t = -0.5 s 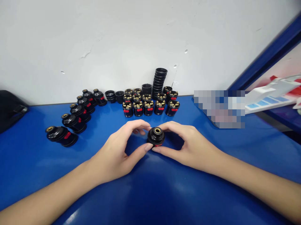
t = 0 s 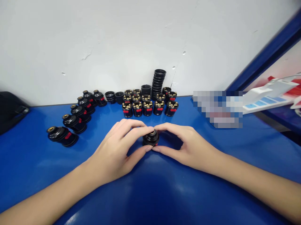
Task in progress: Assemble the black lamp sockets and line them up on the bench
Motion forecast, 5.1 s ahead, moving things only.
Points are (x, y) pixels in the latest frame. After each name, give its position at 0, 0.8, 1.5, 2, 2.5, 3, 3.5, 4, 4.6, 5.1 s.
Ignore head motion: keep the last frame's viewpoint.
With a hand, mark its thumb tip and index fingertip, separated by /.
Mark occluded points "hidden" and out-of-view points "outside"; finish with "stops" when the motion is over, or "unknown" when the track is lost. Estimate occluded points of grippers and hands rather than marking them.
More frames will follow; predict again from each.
assembled black lamp socket with domed cap: (150, 139) (118, 117) (95, 102) stops
black socket body with brass terminals and red switch: (127, 111) (127, 111) (127, 111) (127, 111) (129, 111) (148, 130) (152, 136) stops
black plastic ring: (110, 94) (110, 94) (110, 94) (110, 94) (110, 94) (110, 94) hidden hidden (152, 120) (164, 128)
left hand: (145, 145)/(153, 130) (114, 120)/(112, 102) (117, 123)/(112, 114) (118, 122)/(114, 109) (126, 126)/(128, 108) (134, 140)/(147, 124) (118, 98)/(119, 98) (118, 93)/(119, 97) (142, 125)/(151, 121) (155, 149)/(154, 118)
right hand: (155, 146)/(150, 133) (156, 144)/(151, 135) (157, 144)/(151, 135) (156, 144)/(150, 135) (157, 144)/(151, 136) (156, 143)/(150, 127) (156, 144)/(150, 132) (156, 146)/(150, 136) (165, 131)/(161, 114) (162, 139)/(163, 135)

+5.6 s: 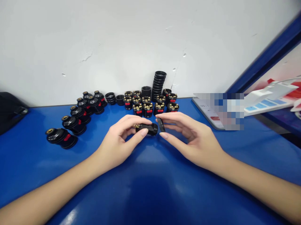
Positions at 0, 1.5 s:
left hand: (147, 131)/(151, 124) (150, 141)/(151, 123)
right hand: (161, 135)/(158, 117) (160, 139)/(160, 127)

